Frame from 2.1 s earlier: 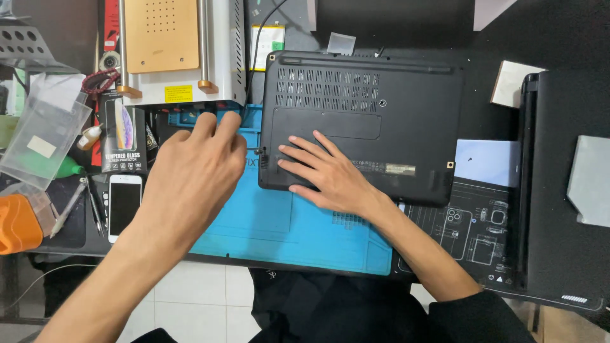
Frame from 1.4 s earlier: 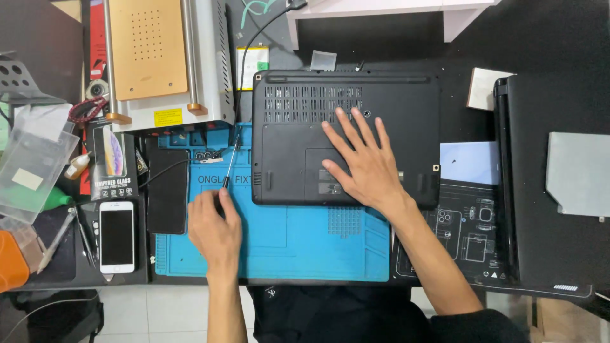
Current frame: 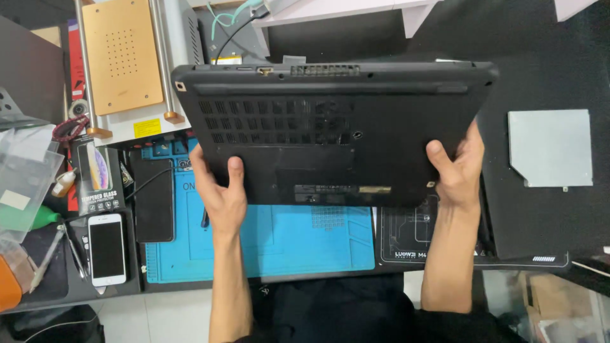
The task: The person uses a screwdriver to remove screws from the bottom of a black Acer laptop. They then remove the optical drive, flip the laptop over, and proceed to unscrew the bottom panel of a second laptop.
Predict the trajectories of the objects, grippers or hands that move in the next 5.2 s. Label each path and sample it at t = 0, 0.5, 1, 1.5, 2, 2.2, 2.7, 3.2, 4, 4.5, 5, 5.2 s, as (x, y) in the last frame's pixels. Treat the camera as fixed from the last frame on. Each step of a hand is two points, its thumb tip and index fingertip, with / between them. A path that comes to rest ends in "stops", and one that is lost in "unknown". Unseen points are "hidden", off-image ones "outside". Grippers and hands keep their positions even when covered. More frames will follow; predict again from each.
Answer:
black Acer laptop with open drive bay: (334, 135) (370, 179) (313, 176) (98, 218) (121, 223) (192, 197) (324, 177) (327, 176) (325, 176) (320, 172) stops
thin black drive bezel strip: (319, 84) (319, 84) (319, 84) (319, 84) (319, 84) (319, 84) (319, 84) (319, 84) (319, 84) (324, 80) (328, 79) (342, 82)
left hand: (238, 156)/(214, 139) (267, 157)/(244, 134) (274, 203)/(260, 131) outside/(82, 281) (48, 320)/(42, 280) (110, 256)/(108, 227) (245, 174)/(244, 160) (256, 168)/(237, 160) (262, 167)/(238, 163) (331, 94)/(317, 83) (328, 83)/(327, 81) (336, 78)/(339, 74)
right hand: (428, 143)/(451, 95) (442, 214)/(466, 123) (291, 272)/(373, 98) (162, 310)/(116, 279) (247, 176)/(250, 148) (315, 156)/(317, 135) (403, 167)/(408, 158) (406, 170)/(420, 156) (413, 168)/(425, 167) (389, 154)/(415, 125) stops

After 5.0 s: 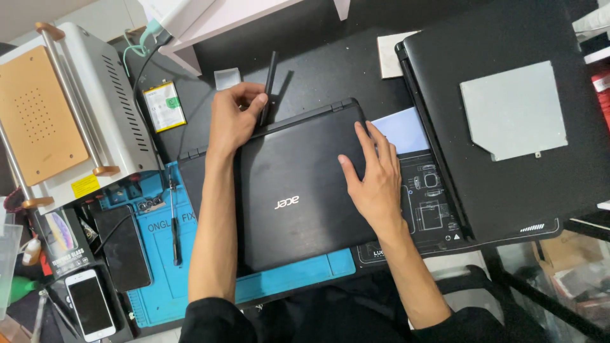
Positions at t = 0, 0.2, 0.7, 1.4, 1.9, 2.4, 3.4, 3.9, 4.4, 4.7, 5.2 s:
silver optical drive: (514, 111) (514, 111) (514, 111) (501, 105) (454, 117) (341, 134) (284, 178) (281, 181) (283, 179) (284, 177) (282, 173)
thin black drive bezel strip: (269, 88) (285, 87) (297, 71) (299, 110) (287, 119) (272, 162) (233, 161) (282, 178) (287, 171) (288, 168) (283, 162)
left hand: (264, 96)/(264, 93) (272, 88)/(275, 83) (286, 76)/(286, 75) (289, 123)/(289, 115) (274, 131)/(278, 127) (248, 172)/(247, 159) (223, 174)/(239, 174) (263, 198)/(260, 166) (263, 198)/(265, 158) (248, 196)/(265, 151) (261, 187)/(266, 145)
right hand: (342, 158)/(359, 123) (342, 157)/(358, 124) (342, 158)/(360, 124) (471, 124)/(561, 92) (463, 112)/(499, 99) (369, 141)/(382, 127) (304, 171)/(309, 160) (306, 175)/(309, 163) (306, 170)/(306, 138) (309, 168)/(309, 140) (310, 160)/(311, 136)

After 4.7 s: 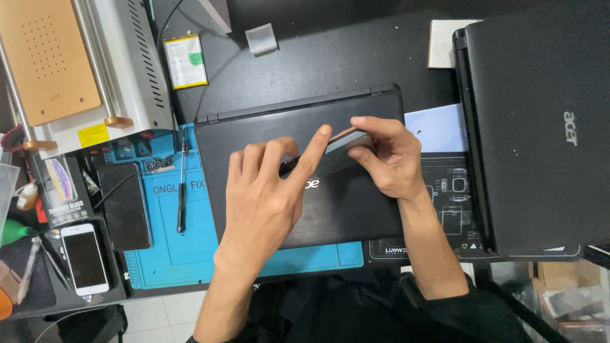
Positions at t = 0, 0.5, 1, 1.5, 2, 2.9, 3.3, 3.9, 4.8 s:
silver optical drive: (329, 157) (327, 153) (323, 149) (330, 150) (332, 149) (339, 148) (343, 151) stops
thin black drive bezel strip: (328, 148) (322, 141) (319, 126) (328, 131) (332, 127) (332, 127) (337, 126) (338, 116) (341, 113)
left hand: (288, 172)/(324, 125) (306, 165)/(325, 118) (264, 148)/(265, 131) (278, 154)/(279, 142) (294, 160)/(286, 142) (314, 152)/(307, 126) (319, 151)/(314, 129) (323, 148)/(294, 118) (320, 141)/(296, 120)
right hand: (350, 152)/(358, 122) (353, 144)/(361, 117) (357, 132)/(370, 102) (364, 135)/(378, 108) (366, 130)/(382, 101) (367, 129)/(381, 105) (363, 127)/(380, 106) (369, 119)/(382, 98) (372, 118)/(381, 94)

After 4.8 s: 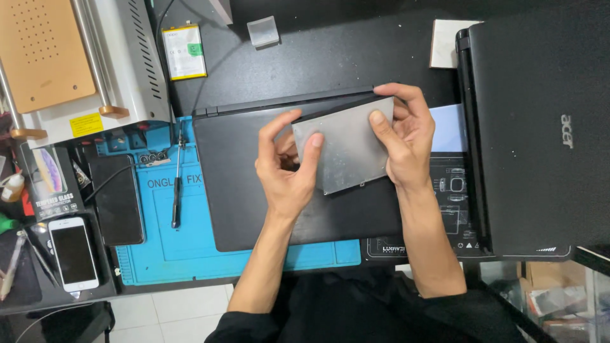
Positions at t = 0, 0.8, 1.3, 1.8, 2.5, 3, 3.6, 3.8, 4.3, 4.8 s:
black Acer laptop with open drive bay: (300, 169) (300, 169) (300, 169) (300, 169) (300, 169) (308, 169) (312, 164) (302, 168) (279, 195) (276, 190)
silver optical drive: (345, 145) (336, 130) (324, 113) (272, 143) (234, 163) (179, 185) (169, 196) (163, 202) (140, 201) (146, 211)
thin black drive bezel strip: (340, 109) (333, 143) (271, 139) (226, 150) (190, 172) (135, 204) (127, 213) (120, 221) (85, 225) (98, 228)
left hand: (318, 137)/(294, 114) (306, 135)/(286, 114) (285, 150)/(303, 137) (243, 149)/(219, 121) (210, 172)/(172, 147) (144, 201)/(120, 184) (133, 213)/(113, 196) (123, 221)/(105, 203) (95, 229)/(69, 206) (107, 231)/(76, 207)
right hand: (371, 115)/(381, 90) (364, 143)/(378, 137) (322, 181)/(309, 177) (312, 150)/(311, 122) (270, 171)/(266, 153) (256, 108)/(274, 98) (270, 91)/(292, 83) (268, 82)/(290, 84) (253, 97)/(270, 104) (248, 102)/(266, 107)

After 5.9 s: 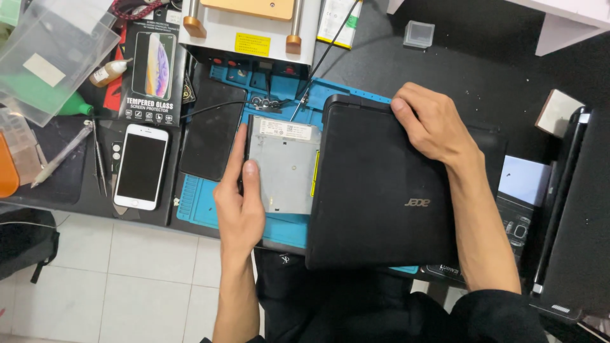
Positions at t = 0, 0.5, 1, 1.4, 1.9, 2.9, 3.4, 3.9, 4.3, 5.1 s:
silver optical drive: (288, 168) (272, 170) (284, 174) (282, 172) (280, 167) (275, 165) (254, 164) (264, 196) (300, 192) (257, 155)
thin black drive bezel strip: (247, 158) (209, 168) (227, 169) (237, 160) (239, 157) (239, 160) (210, 164) (252, 230) (288, 237) (216, 158)
left hand: (251, 162)/(240, 128) (212, 175)/(195, 131) (231, 179)/(215, 130) (241, 172)/(227, 129) (245, 165)/(236, 131) (220, 163)/(233, 130) (231, 174)/(223, 159) (247, 223)/(257, 212) (300, 235)/(302, 226) (224, 169)/(208, 142)
right hand: (394, 100)/(401, 109) (436, 90)/(432, 103) (419, 94)/(419, 104) (393, 103)/(398, 109) (380, 107)/(390, 115) (373, 108)/(385, 117) (382, 103)/(391, 110) (370, 106)/(378, 107) (339, 169)/(312, 152) (337, 112)/(350, 104)

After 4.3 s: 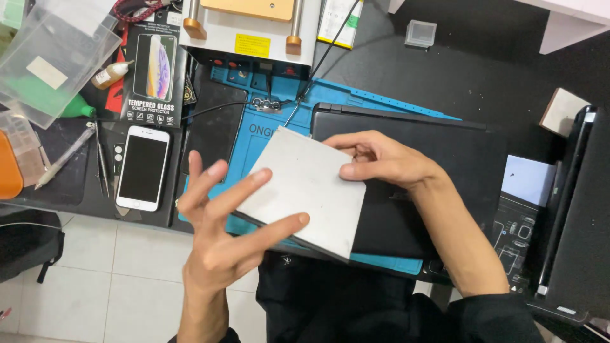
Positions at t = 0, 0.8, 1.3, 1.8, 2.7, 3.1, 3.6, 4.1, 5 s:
black Acer laptop with open drive bay: (402, 183) (399, 185) (400, 189) (397, 189) (399, 188) (402, 190) (401, 191) (408, 199) (424, 210)
silver optical drive: (303, 194) (259, 156) (278, 173) (276, 166) (298, 167) hidden hidden hidden hidden
thin black drive bezel strip: (291, 239) (218, 158) (242, 166) (239, 161) (285, 165) hidden hidden hidden hidden
left hand: (303, 238)/(306, 229) (227, 170)/(210, 143) (239, 176)/(234, 149) (242, 171)/(236, 142) (284, 176)/(278, 147) (321, 183)/(307, 149) (324, 194)/(310, 160) (346, 183)/(352, 147) (391, 144)/(394, 122)
right hand: (342, 171)/(315, 153) (340, 114)/(353, 105) (340, 115)/(357, 110) (338, 115)/(355, 109) (333, 109)/(350, 113) (336, 113)/(354, 114) (340, 110)/(355, 109) (388, 104)/(391, 110) (431, 106)/(420, 109)

